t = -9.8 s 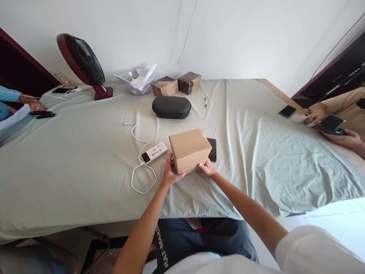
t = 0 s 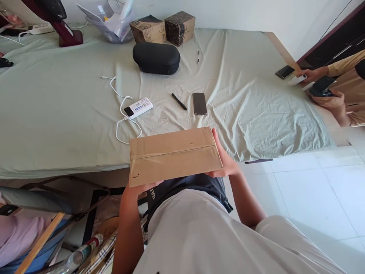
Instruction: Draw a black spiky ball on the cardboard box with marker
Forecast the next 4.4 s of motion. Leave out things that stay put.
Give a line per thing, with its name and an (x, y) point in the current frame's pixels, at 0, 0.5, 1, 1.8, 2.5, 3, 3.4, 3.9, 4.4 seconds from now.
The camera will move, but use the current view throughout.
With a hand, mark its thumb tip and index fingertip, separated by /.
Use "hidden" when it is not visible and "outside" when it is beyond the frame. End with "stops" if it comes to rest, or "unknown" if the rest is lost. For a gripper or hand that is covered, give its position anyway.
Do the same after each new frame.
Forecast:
cardboard box with black drawing: (175, 156) (183, 160) (180, 146) (180, 135) (176, 130) (185, 142) (186, 146) (176, 151) (183, 153)
right hand: (204, 174)/(207, 129) (214, 161)/(207, 128) (209, 171)/(211, 132) (205, 146)/(204, 130) (204, 142)/(212, 123) unknown

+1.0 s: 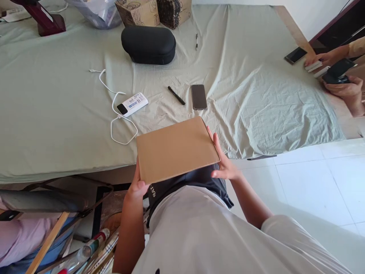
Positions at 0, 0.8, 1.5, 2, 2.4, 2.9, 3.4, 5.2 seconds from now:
cardboard box with black drawing: (177, 149) (177, 135) (173, 129) (184, 141) (184, 146) (173, 152) (181, 155) (166, 123)
right hand: (209, 176)/(211, 133) (204, 148)/(203, 128) (204, 143)/(213, 120) unknown

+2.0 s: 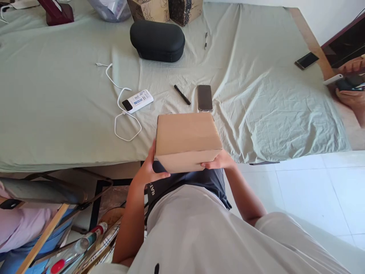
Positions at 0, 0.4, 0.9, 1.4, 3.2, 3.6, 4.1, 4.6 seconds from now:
cardboard box with black drawing: (187, 142) (188, 147) (177, 153) (185, 157) (172, 124) (167, 123) (168, 120) (167, 118)
left hand: (168, 174)/(158, 143) (176, 176)/(171, 152) (165, 176)/(157, 147) (170, 181)/(156, 143) (168, 145)/(175, 130) (160, 138)/(149, 119) (158, 131)/(148, 115) (156, 123)/(142, 101)

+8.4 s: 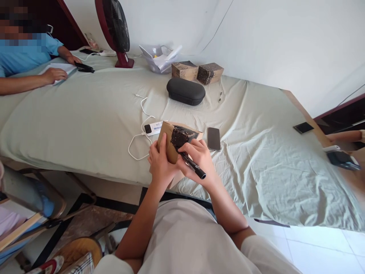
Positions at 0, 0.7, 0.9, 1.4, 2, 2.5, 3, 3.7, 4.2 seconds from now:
cardboard box with black drawing: (179, 146) (177, 149) (174, 149) (171, 150) (167, 150) (164, 144) (176, 130) stops
black marker: (193, 165) (202, 166) (201, 162) (203, 150) (206, 138) (197, 141) (202, 142) (213, 185) (208, 185)
black marker cap: hidden (200, 141) (200, 141) hidden hidden hidden hidden (183, 161) (189, 162)
left hand: (180, 156)/(164, 134) (178, 154)/(157, 132) (175, 153)/(154, 132) (170, 154)/(150, 133) (161, 156)/(143, 136) (163, 165)/(141, 146) (174, 150)/(154, 130) (180, 161)/(184, 154) (187, 167)/(197, 161)
right hand: (181, 155)/(180, 157) (189, 158)/(188, 161) (188, 156)/(188, 158) (189, 144)/(191, 144) (200, 133)/(197, 132) (196, 145)/(194, 136) (199, 141)/(200, 136) (200, 181)/(191, 174) (194, 177)/(186, 175)

